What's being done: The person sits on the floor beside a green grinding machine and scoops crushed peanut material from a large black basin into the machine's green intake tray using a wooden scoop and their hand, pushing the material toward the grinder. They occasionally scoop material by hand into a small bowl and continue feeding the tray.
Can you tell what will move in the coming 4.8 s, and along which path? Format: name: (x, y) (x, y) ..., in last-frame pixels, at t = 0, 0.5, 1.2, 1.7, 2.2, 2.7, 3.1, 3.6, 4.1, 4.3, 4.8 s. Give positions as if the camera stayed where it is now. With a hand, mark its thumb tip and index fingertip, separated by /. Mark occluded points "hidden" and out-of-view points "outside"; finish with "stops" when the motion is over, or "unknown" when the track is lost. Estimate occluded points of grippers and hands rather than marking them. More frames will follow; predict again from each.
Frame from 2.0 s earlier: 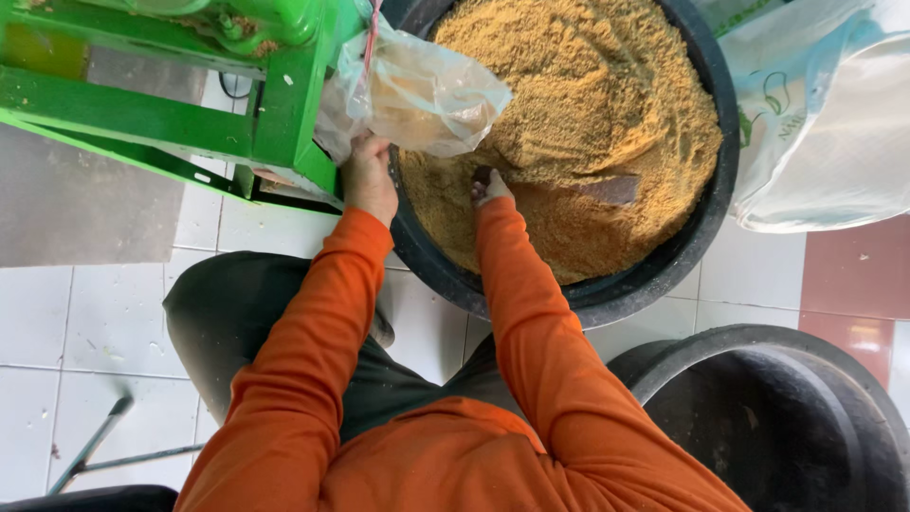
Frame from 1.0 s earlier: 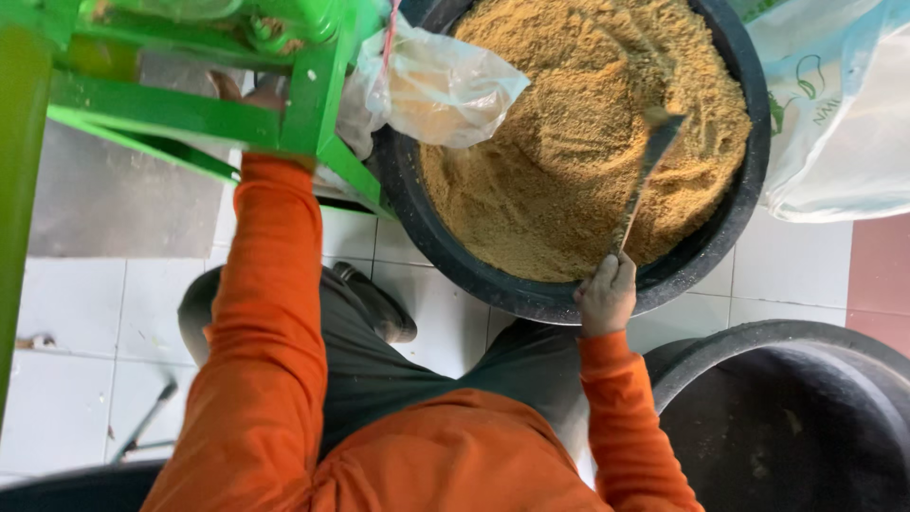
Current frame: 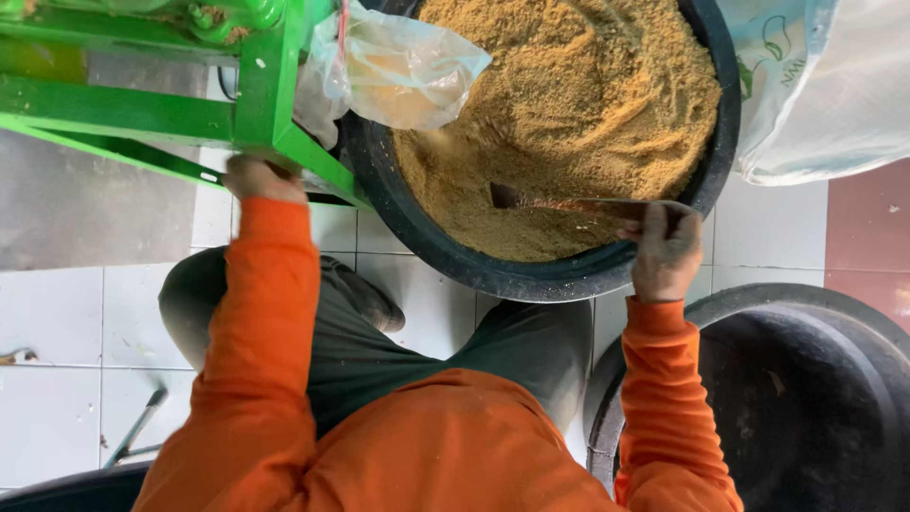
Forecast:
long wooden spatula: (586, 206) (579, 164) (497, 115) hidden hidden hidden hidden hidden hidden hidden hidden
left hand: (244, 129)/(249, 130) (345, 83)/(359, 57) (332, 84)/(340, 60) (342, 103)/(342, 80) (345, 114)/(351, 95) (338, 113)/(351, 93) (342, 108)/(361, 88) (341, 112)/(355, 91) (345, 119)/(354, 99) (347, 124)/(353, 105) (356, 128)/(374, 108)
right hand: (655, 206)/(653, 207) (687, 195)/(681, 195) (539, 116)/(528, 122) (411, 42)/(393, 41) (413, 67)/(397, 64) (408, 45)/(400, 44) (401, 62)/(394, 60) (393, 51)/(389, 49) (406, 71)/(404, 70) (410, 76)/(410, 75) (411, 93)/(412, 91)

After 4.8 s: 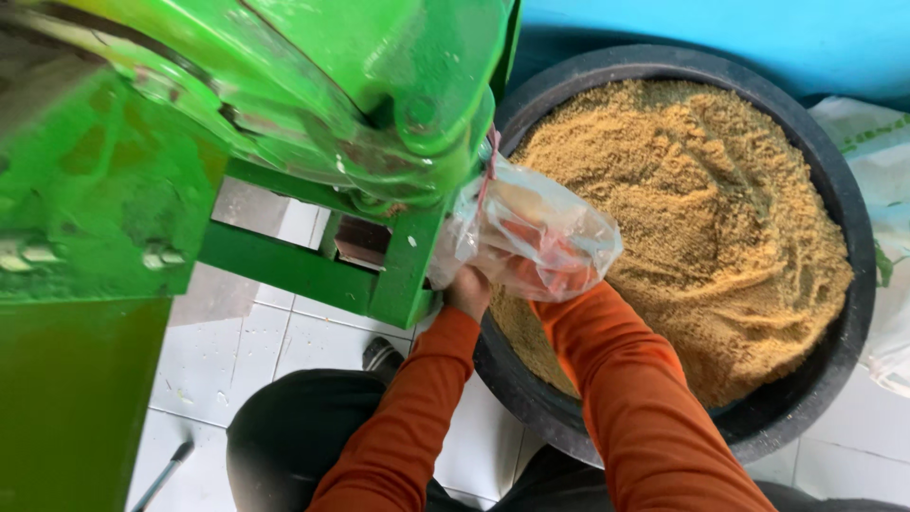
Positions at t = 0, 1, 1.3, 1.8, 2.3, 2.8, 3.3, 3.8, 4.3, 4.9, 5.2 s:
long wooden spatula: hidden hidden hidden (601, 269) (651, 312) (656, 295) (682, 303) (611, 269) (593, 271) (662, 315) (722, 411)
left hand: (448, 234)/(469, 214) (458, 228)/(470, 205) (445, 220)/(463, 198) (444, 207)/(463, 185) (457, 196)/(475, 172) (433, 201)/(466, 174) (505, 243)/(524, 245) (647, 286)/(643, 293) (621, 275)/(627, 282) (684, 302)/(692, 316) (676, 411)/(668, 374)
right hand: (504, 200)/(505, 196) (508, 205)/(504, 196) (502, 201)/(499, 190) (642, 309)/(633, 291) (693, 374)/(697, 351) (691, 384)/(702, 364) (685, 385)/(705, 364) (634, 366)/(642, 339) (639, 324)/(638, 289) (714, 451)/(708, 414) outside/(791, 487)

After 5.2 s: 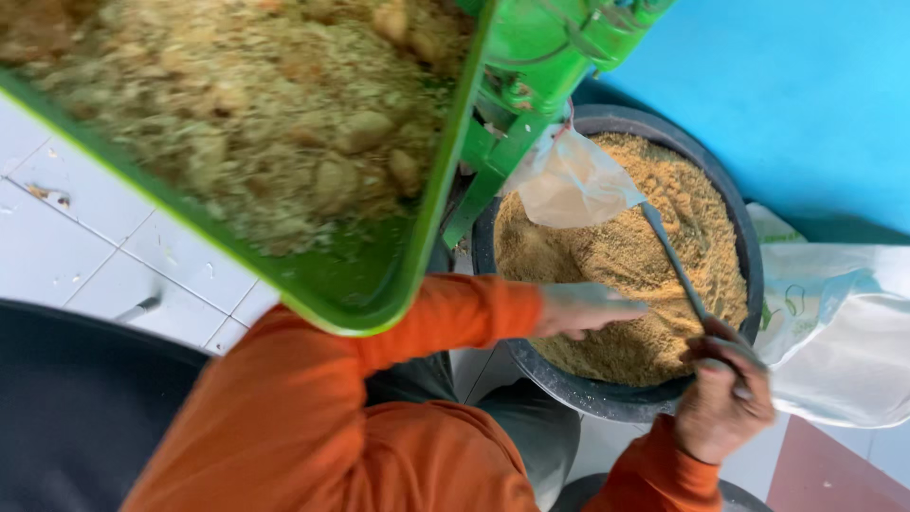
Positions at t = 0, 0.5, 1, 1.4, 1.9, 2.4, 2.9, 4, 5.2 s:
long wooden spatula: (685, 284) (852, 197) outside outside (850, 335) hidden (724, 111) outside outside
left hand: (645, 308)/(632, 312) (170, 329)/(157, 316) (173, 349)/(158, 356) (161, 342)/(159, 342) (264, 321)/(254, 296) outside (206, 41)/(226, 19) (253, 82)/(288, 39) (217, 52)/(268, 9)
right hand: (710, 361)/(711, 341) (870, 400)/(840, 382) (909, 166)/outside (879, 224)/outside (893, 363)/outside unknown

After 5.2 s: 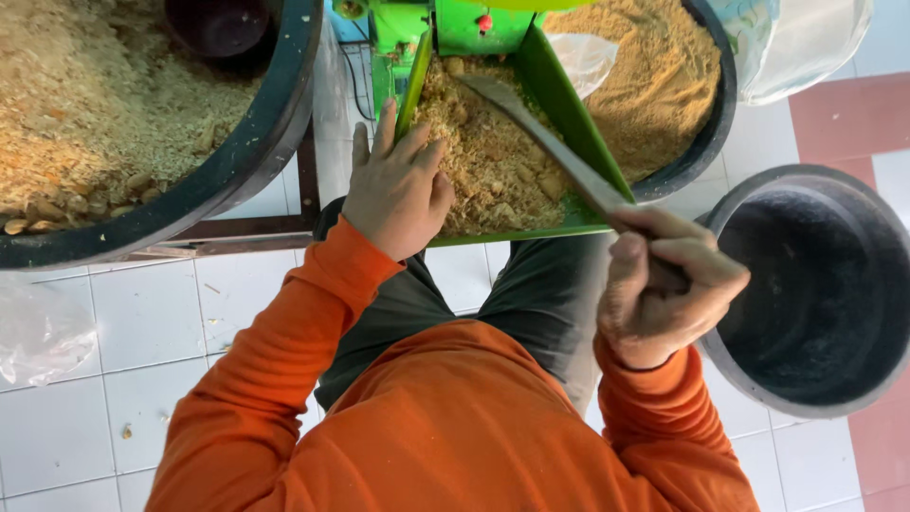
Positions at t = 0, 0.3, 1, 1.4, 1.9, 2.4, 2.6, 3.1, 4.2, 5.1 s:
long wooden spatula: (562, 154) (544, 146) (527, 145) (544, 140) (559, 148) (629, 157) (605, 173) (616, 162) (549, 133) (619, 167)
left hand: (439, 180)/(437, 142) (434, 179)/(430, 141) (425, 169)/(423, 135) (410, 195)/(418, 177) (412, 179)/(421, 173) (439, 113)/(440, 107) (429, 137)/(423, 131) (459, 128)/(445, 137) (404, 197)/(397, 198) (432, 142)/(435, 139)
right hand: (607, 214)/(651, 224) (561, 209)/(595, 218) (559, 219)/(597, 227) (563, 212)/(595, 210) (604, 238)/(630, 243) (713, 246)/(741, 242) (648, 264)/(699, 261) (697, 237)/(727, 229) (597, 216)/(625, 212) (766, 248)/(791, 245)

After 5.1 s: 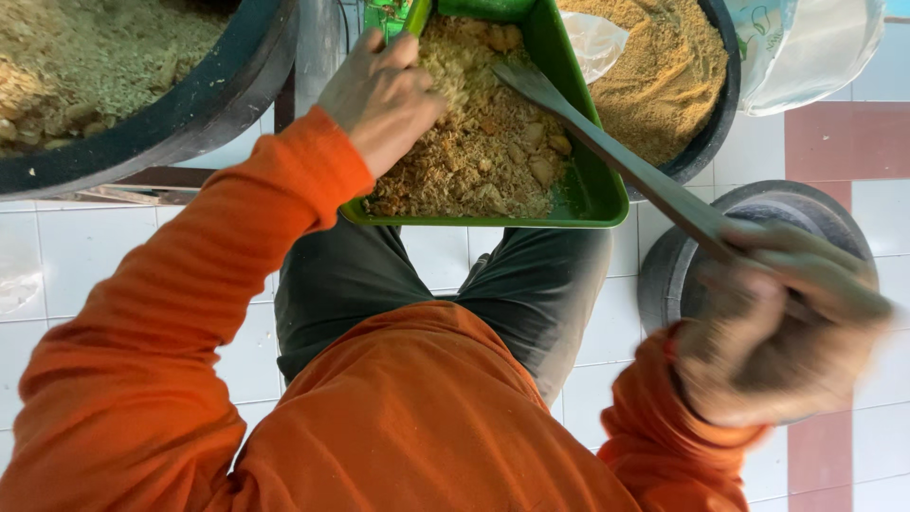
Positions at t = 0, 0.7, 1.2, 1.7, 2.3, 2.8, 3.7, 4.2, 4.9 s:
long wooden spatula: (619, 159) (581, 135) (557, 116) (513, 108) (502, 93) (524, 93) (513, 97) (587, 147) (559, 137)
left hand: (421, 108)/(425, 105) (412, 79)/(443, 55) (416, 112)/(426, 94) (418, 106)/(410, 113) (414, 128)/(428, 119) (427, 142)/(436, 119) (429, 138)/(437, 118) (422, 139)/(432, 119) (402, 132)/(392, 145)
right hand: (762, 266)/(788, 266) (629, 182)/(644, 187) (634, 209)/(661, 206) (588, 209)/(605, 211) (558, 172)/(567, 174) (548, 177)/(562, 178) (545, 178)/(556, 176) (655, 244)/(676, 251) (639, 218)/(650, 213)

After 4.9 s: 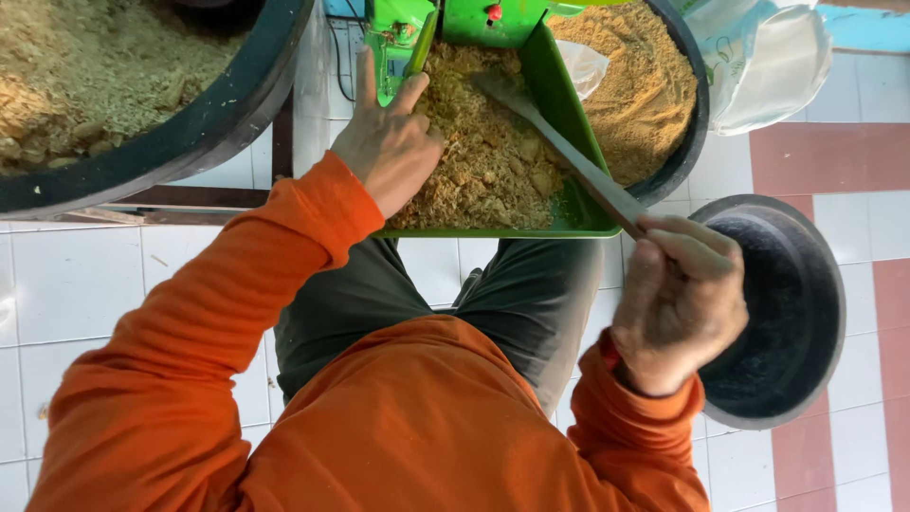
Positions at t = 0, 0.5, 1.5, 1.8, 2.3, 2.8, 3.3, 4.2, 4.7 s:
long wooden spatula: (569, 154) (532, 126) (548, 159) (535, 152) (536, 123) (538, 137) (608, 178) (730, 231) (601, 162)
left hand: (407, 150)/(397, 163) (411, 129)/(405, 138) (394, 144)/(373, 154) (398, 129)/(382, 139) (401, 131)/(385, 141) (399, 153)/(409, 138) (428, 219)/(449, 197) (497, 176)/(499, 167) (439, 186)/(435, 158)
right hand: (645, 226)/(655, 221) (559, 193)/(577, 189) (588, 202)/(610, 208) (561, 203)/(583, 204) (559, 201)/(568, 198) (562, 213)/(583, 212) (689, 272)/(704, 276) (909, 359)/outside (686, 225)/(707, 224)

